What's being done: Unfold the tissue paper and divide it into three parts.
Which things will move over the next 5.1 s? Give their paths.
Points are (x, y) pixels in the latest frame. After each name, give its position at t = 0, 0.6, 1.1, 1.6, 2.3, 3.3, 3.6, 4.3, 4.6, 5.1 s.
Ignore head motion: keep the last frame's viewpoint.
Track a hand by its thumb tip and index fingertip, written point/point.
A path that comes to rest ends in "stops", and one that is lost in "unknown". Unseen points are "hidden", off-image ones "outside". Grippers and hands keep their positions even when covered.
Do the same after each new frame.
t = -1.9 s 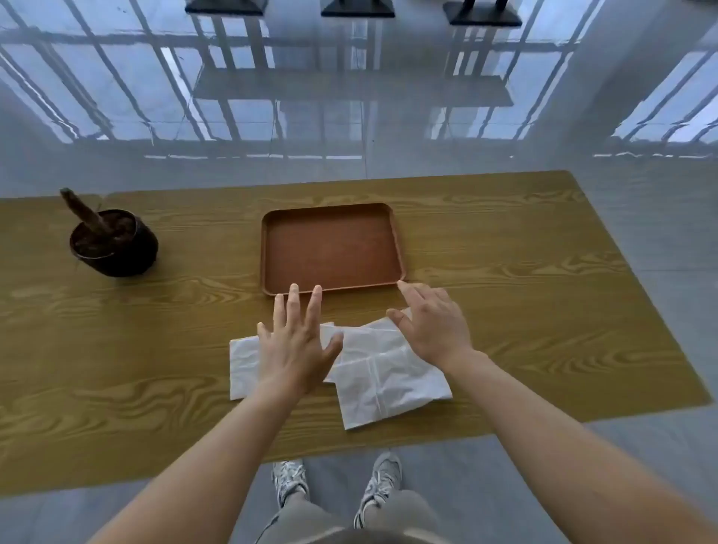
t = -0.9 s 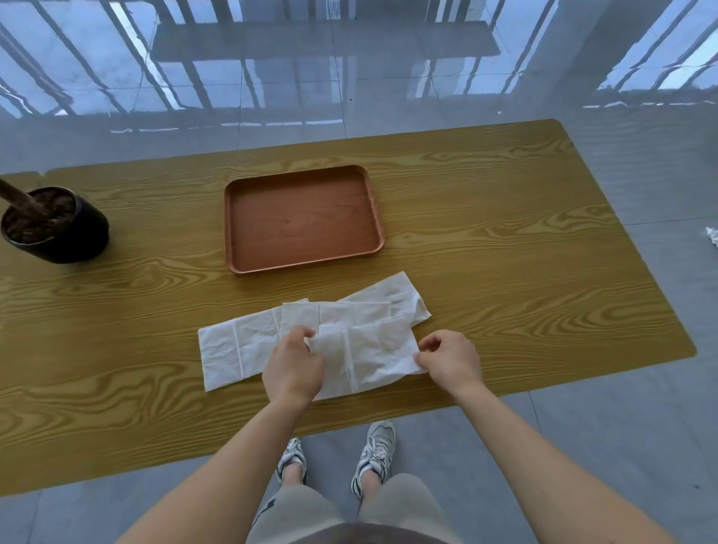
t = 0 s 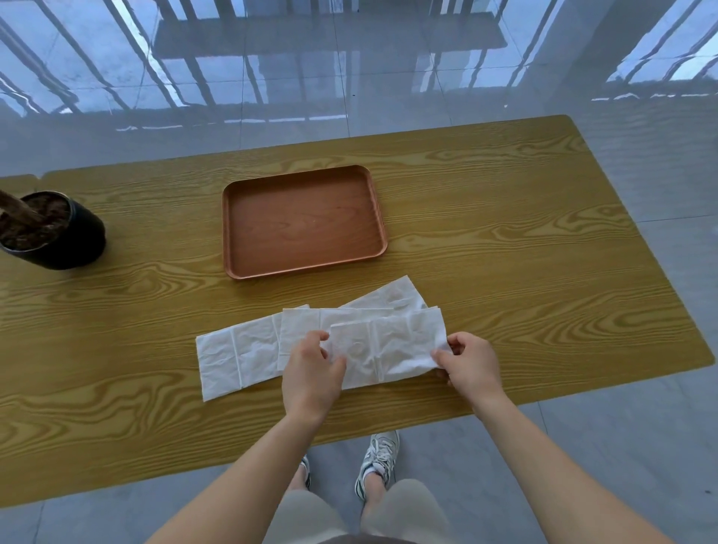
white tissue: (388, 348) (378, 348) (370, 351) (371, 352) (369, 354) (382, 350) (389, 349) (392, 350) (391, 339) (315, 339)
left hand: (340, 352)/(325, 332) (391, 393)/(389, 353) (339, 373)/(333, 375) (342, 367)/(330, 378) (360, 381)/(326, 368) (382, 371)/(377, 368) (401, 390)/(391, 381) (392, 363)/(381, 363) (381, 353)/(380, 353) (306, 362)/(298, 354)
right hand: (433, 351)/(435, 352) (405, 351)/(415, 338) (395, 366)/(391, 342) (407, 365)/(405, 350) (386, 380)/(381, 336) (391, 347)/(386, 337) (408, 314)/(399, 313) (401, 343)/(405, 315) (407, 330)/(416, 328) (333, 327)/(337, 321)

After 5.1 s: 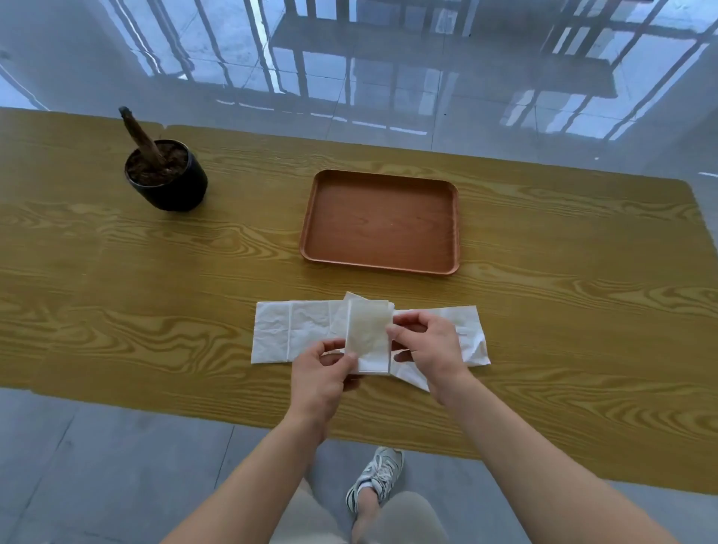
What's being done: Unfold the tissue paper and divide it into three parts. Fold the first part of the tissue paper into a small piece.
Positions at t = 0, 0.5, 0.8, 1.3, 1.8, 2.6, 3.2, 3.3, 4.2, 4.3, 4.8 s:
white tissue: (369, 335) (257, 289) (242, 271) stops
white tissue: (307, 331) (307, 331) (307, 331) (307, 331) (307, 330) (336, 334) (347, 336) (346, 338) (345, 348) (347, 347) (340, 349)
white tissue: (404, 361) (404, 361) (404, 361) (404, 361) (357, 317) (482, 331) stops
white tissue: (451, 335) (451, 335) (451, 335) (451, 335) (452, 332) (538, 351) stops
left hand: (355, 354)/(349, 345) (246, 307)/(235, 300) (229, 287)/(224, 285) (238, 290)/(233, 276) (296, 334)/(297, 313) (349, 367)/(345, 323) (344, 375)/(345, 347) (352, 385)/(356, 352) (371, 372)/(366, 370) (369, 365)/(367, 371) (356, 376)/(357, 366)
right hand: (389, 329)/(394, 325) (276, 282)/(275, 279) (260, 261)/(258, 260) (264, 257)/(266, 252) (392, 331)/(395, 311) (497, 347)/(499, 326) (422, 343)/(425, 329) (403, 346)/(412, 334) (401, 361)/(399, 357) (412, 358)/(406, 353) (404, 357)/(400, 354)

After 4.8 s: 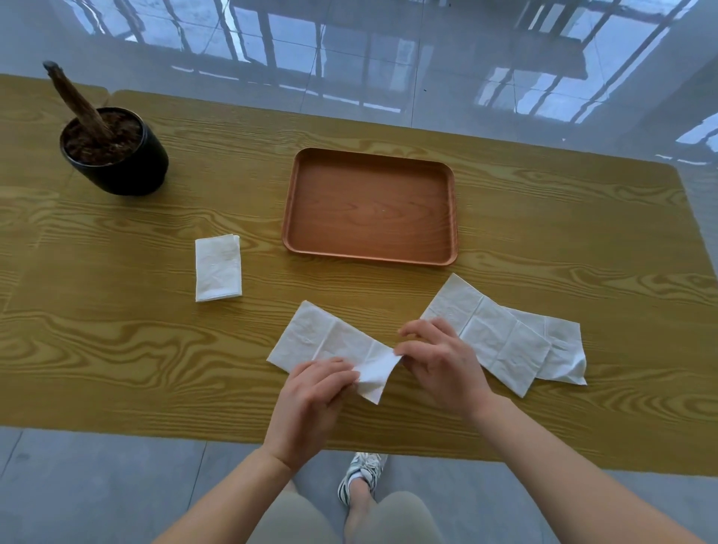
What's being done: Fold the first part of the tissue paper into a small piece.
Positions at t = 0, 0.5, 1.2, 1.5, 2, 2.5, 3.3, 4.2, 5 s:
white tissue: (333, 351) (328, 359) (323, 354) (321, 349) (319, 350) (326, 353) (329, 358) (334, 376) (335, 375)
left hand: (354, 383)/(354, 372) (336, 414)/(342, 401) (312, 392)/(299, 367) (346, 422)/(333, 380) (335, 424)/(326, 387) (318, 356)/(278, 306) (306, 361)/(287, 340) (312, 413)/(308, 397) (320, 393)/(323, 395)
right hand: (404, 358)/(400, 355) (391, 379)/(384, 373) (363, 359)/(357, 324) (358, 361)/(354, 355) (355, 356)/(354, 346) (340, 327)/(315, 289) (347, 322)/(324, 309) (365, 357)/(354, 360) (370, 407)/(355, 368)

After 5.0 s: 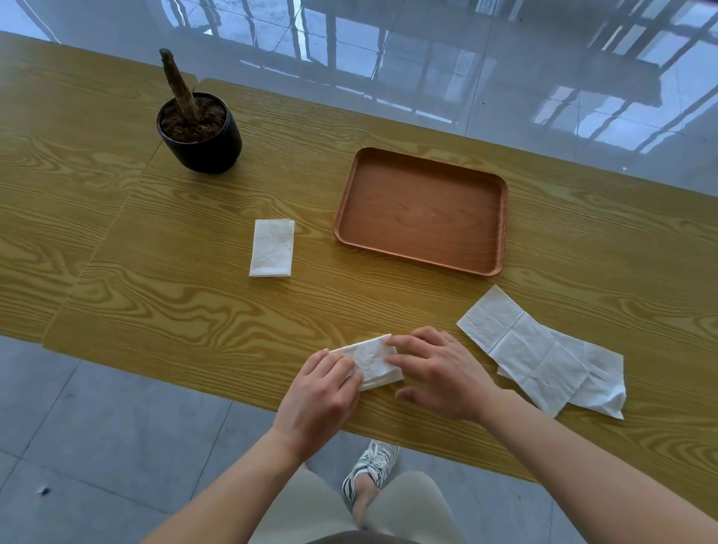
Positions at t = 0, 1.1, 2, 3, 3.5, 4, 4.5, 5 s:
white tissue: (273, 248) (273, 248) (273, 248) (273, 248) (273, 248) (288, 265) (284, 261) (288, 268)
white tissue: (367, 363) (376, 346) (369, 347) (297, 260) (278, 244) (273, 246) (273, 246) (281, 258)
left hand: (353, 377)/(355, 380) (377, 378)/(367, 329) (352, 366)/(344, 338) (284, 270)/(284, 260) (259, 235)/(260, 231) (256, 237)/(255, 234) (251, 232)/(244, 230) (267, 242)/(268, 244)
right hand: (397, 400)/(387, 360) (392, 368)/(391, 329) (385, 344)/(391, 326) (305, 265)/(317, 271) (289, 246)/(295, 240) (284, 240)/(290, 240) (286, 244)/(293, 243) (292, 260)/(299, 257)

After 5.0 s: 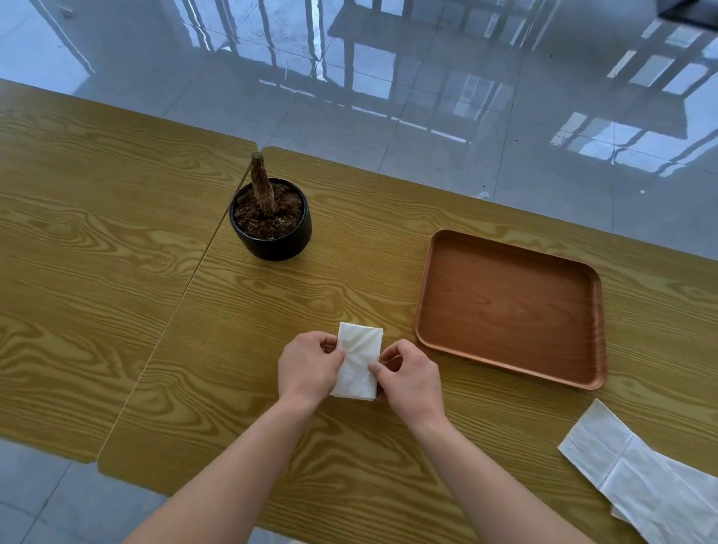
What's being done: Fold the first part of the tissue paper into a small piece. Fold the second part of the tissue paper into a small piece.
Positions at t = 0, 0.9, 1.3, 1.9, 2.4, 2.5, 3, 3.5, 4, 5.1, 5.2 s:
white tissue: (637, 480) (637, 480) (637, 480) (633, 482) (565, 461) (541, 451) (497, 439) (492, 440) (478, 437) stops
left hand: (342, 343)/(342, 344) (451, 419)/(458, 404) (573, 474)/(581, 444) (560, 469)/(571, 484) (515, 475)/(524, 473) (493, 470)/(499, 470) (496, 500)/(497, 461) (496, 509)/(494, 457) (488, 509)/(489, 462) (459, 439)/(424, 411) (455, 436)/(431, 415)
right hand: (370, 366)/(380, 364) (561, 449)/(562, 449) (671, 514)/(676, 514) outside (628, 488)/(631, 491) (605, 477)/(610, 477) (563, 468)/(573, 463) (555, 461)/(552, 442) (532, 479)/(522, 446) (509, 475)/(510, 436) (512, 475)/(510, 445)

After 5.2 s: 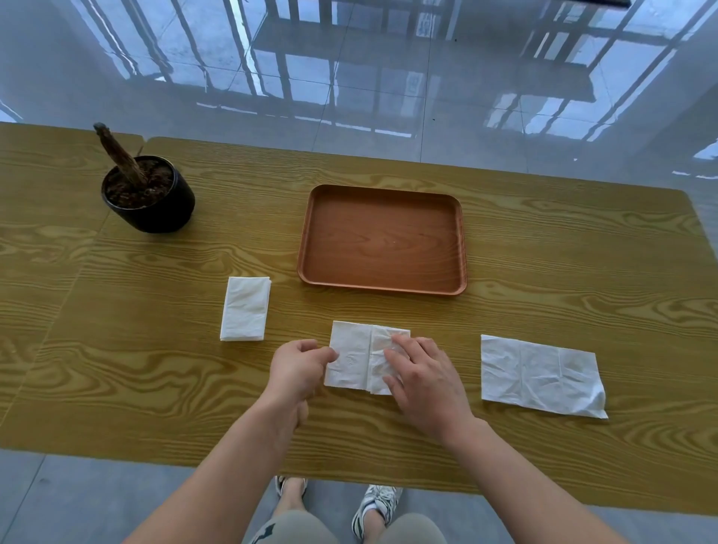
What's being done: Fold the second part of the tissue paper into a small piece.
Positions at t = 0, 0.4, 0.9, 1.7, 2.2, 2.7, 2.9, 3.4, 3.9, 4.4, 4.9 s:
white tissue: (368, 357) (366, 367) (370, 372) (372, 374) (371, 376) (369, 388) (372, 394) (370, 393) (371, 393) (379, 390) (364, 374)
left hand: (332, 350)/(317, 341) (331, 368)/(313, 349) (354, 379)/(327, 336) (356, 378)/(320, 333) (348, 353)/(343, 347) (339, 376)/(342, 371) (332, 391)/(341, 387) (331, 409)/(341, 406) (369, 443)/(370, 391) (372, 387)/(361, 367) (351, 375)/(348, 374)
right hand: (387, 374)/(388, 353) (392, 383)/(394, 373) (392, 351)/(396, 336) (387, 343)/(378, 331) (393, 349)/(379, 318) (395, 358)/(391, 353) (396, 378)/(391, 372) (407, 395)/(399, 392) (390, 406)/(382, 364) (386, 432)/(388, 369) (392, 372)/(410, 334)

